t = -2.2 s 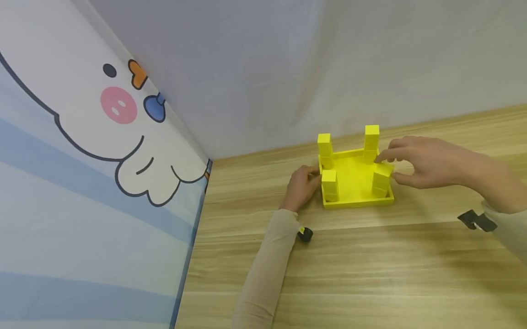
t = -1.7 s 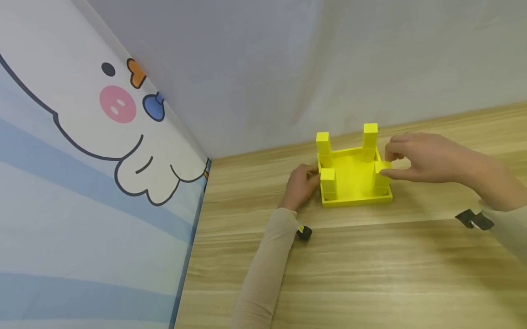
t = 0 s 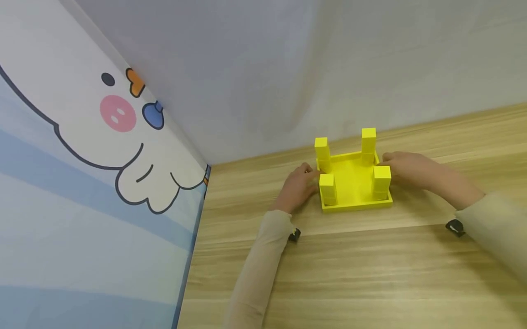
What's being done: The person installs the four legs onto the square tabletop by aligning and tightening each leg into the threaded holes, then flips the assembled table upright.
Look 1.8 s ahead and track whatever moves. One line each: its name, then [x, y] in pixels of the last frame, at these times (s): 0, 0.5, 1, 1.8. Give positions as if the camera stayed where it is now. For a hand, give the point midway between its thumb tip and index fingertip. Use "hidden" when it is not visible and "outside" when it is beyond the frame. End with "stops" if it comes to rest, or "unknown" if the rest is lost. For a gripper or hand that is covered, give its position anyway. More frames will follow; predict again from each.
yellow square tabletop with attached legs: hidden [354, 183] [360, 178] [362, 146]
yellow square table leg: [381, 182] [382, 184] [390, 169] [386, 95]

